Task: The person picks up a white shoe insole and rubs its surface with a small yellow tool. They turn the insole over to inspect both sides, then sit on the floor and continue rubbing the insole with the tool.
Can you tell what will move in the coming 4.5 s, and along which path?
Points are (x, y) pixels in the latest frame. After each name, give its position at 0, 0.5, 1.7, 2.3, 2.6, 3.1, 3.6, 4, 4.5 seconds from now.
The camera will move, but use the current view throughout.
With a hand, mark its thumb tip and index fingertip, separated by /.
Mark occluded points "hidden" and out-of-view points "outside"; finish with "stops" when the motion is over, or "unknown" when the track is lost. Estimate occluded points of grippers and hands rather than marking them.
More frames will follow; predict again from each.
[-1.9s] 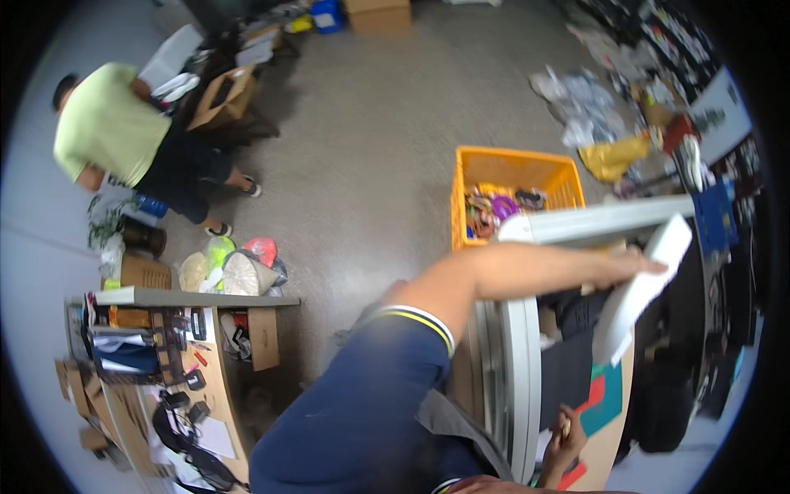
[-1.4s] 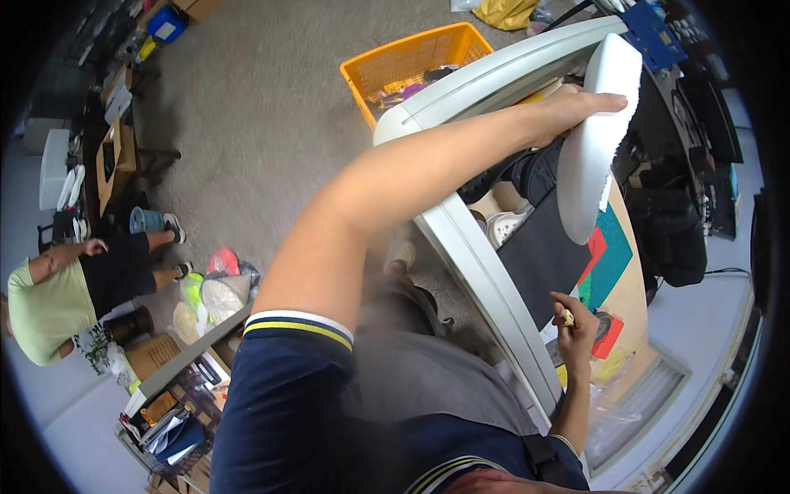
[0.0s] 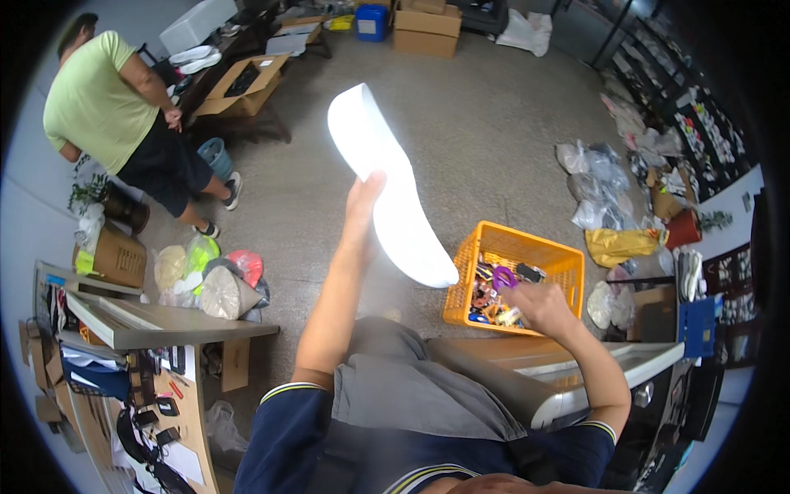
white shoe sole: (393, 188) (376, 159) (420, 171) (441, 171) (434, 199) (439, 168) (452, 154) (458, 192) (476, 205)
small yellow tool: (506, 315) (518, 350) (516, 340) stops
left hand: (375, 170)/(391, 168) (358, 152)/(359, 147) (462, 210)/(401, 162) (453, 201)/(398, 164) (443, 193)/(408, 195) (446, 201)/(412, 171) (452, 207)/(394, 148) (465, 205)/(414, 156) (472, 209)/(439, 170)
right hand: (514, 305)/(505, 294) (526, 343)/(516, 333) stops

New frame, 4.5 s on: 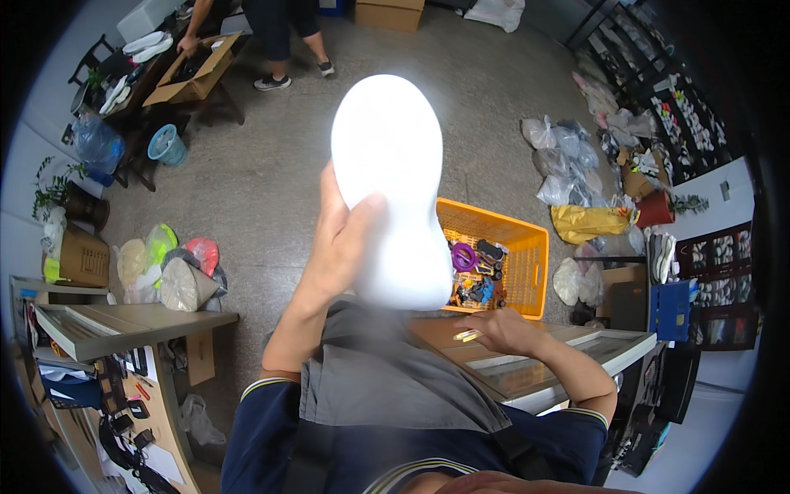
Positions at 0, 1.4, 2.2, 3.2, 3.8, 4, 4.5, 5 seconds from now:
white shoe sole: (395, 191) (384, 202) (363, 178) (344, 182) (340, 193) (330, 199) (333, 200) (342, 200)
left hand: (385, 199)/(354, 151) (373, 195)/(351, 156) (297, 166)/(316, 136) (261, 170)/(316, 134) (267, 167)/(329, 132) (262, 165)/(335, 125) (263, 164)/(336, 122) (271, 162)/(341, 128)

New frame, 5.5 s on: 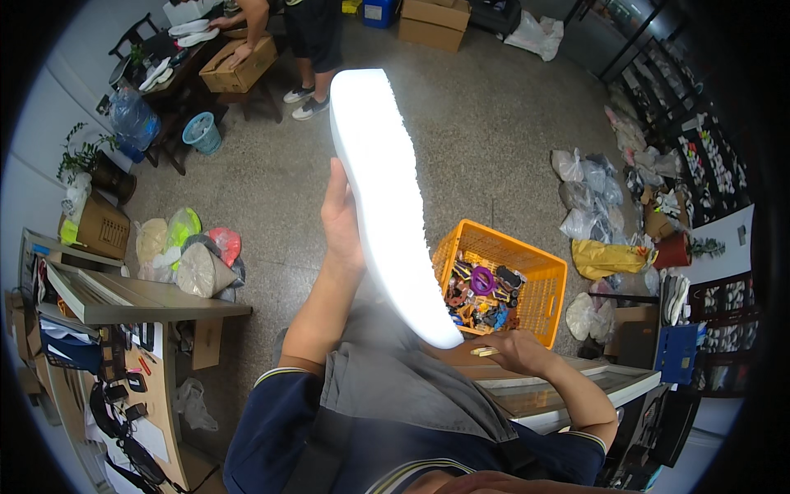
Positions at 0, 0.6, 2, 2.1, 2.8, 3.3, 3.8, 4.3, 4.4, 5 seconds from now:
white shoe sole: (389, 210) (393, 210) (384, 207) (384, 207) (366, 211) (363, 211) (379, 203) (399, 204) (397, 201) (386, 178)
left hand: (324, 163)/(397, 142) (331, 162)/(394, 143) (324, 157)/(396, 148) (323, 159)/(393, 149) (323, 168)/(389, 155) (341, 173)/(387, 153) (341, 169)/(386, 160) (381, 177)/(410, 170) (383, 178)/(407, 169) (390, 184)/(377, 157)

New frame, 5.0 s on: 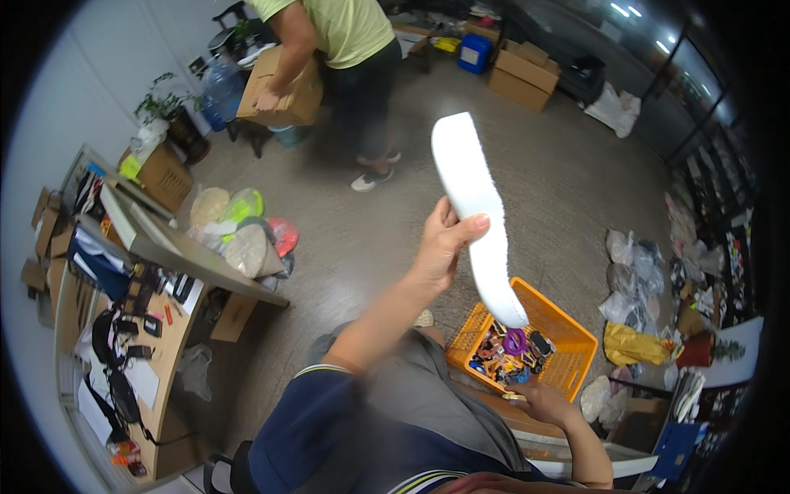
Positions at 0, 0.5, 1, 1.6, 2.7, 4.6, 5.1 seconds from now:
left hand: (488, 222)/(475, 196) (473, 205)/(481, 200) (459, 201)/(469, 193) (459, 194)/(474, 197) (472, 211)/(471, 193) (451, 185)/(461, 179) (457, 192)/(462, 190)

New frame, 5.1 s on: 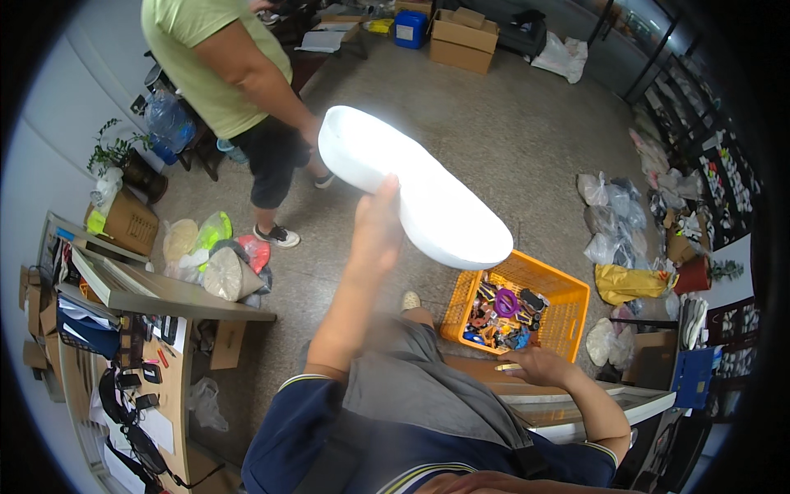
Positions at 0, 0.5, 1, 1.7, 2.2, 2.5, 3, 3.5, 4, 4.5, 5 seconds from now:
white shoe sole: (416, 188) (407, 186) (413, 185) (407, 181) (412, 181) (408, 172) (402, 165) (404, 167) stops
left hand: (392, 174)/(402, 170) (373, 171)/(401, 164) (388, 189)/(407, 173) (400, 189)/(401, 168) (371, 178)/(409, 164) (366, 172)/(405, 159) (374, 184)/(401, 167) (392, 193)/(403, 172) (386, 184)/(406, 170) (381, 181)/(410, 170) (369, 178)/(403, 166)

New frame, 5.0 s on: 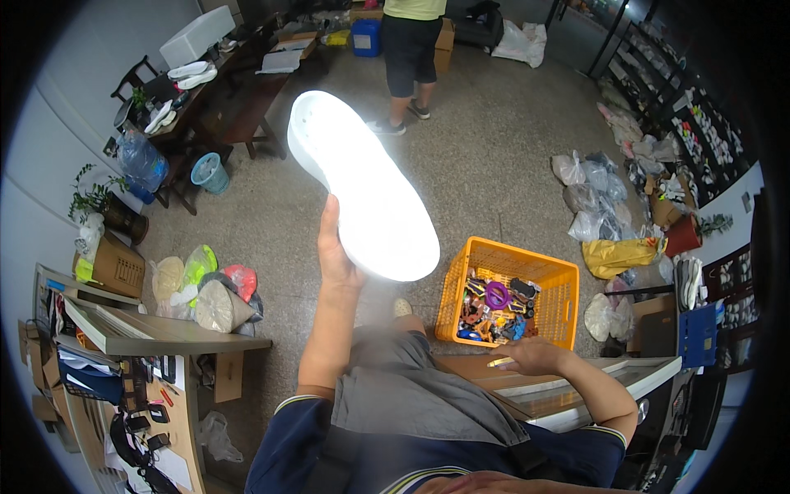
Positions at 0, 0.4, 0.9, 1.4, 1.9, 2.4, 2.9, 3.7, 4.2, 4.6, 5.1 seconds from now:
white shoe sole: (364, 185) (367, 185) (368, 186) (374, 187) (374, 188) (371, 189) (375, 189) (374, 188) (378, 192) (379, 193) (386, 191)
left hand: (328, 198)/(362, 180) (326, 193)/(361, 176) (328, 195)/(362, 177) (342, 198)/(374, 184) (353, 201)/(377, 187) (330, 192)/(367, 177) (348, 200)/(380, 186) (333, 193)/(369, 178) (354, 203)/(385, 190) (352, 201)/(385, 188) (352, 193)/(387, 183)

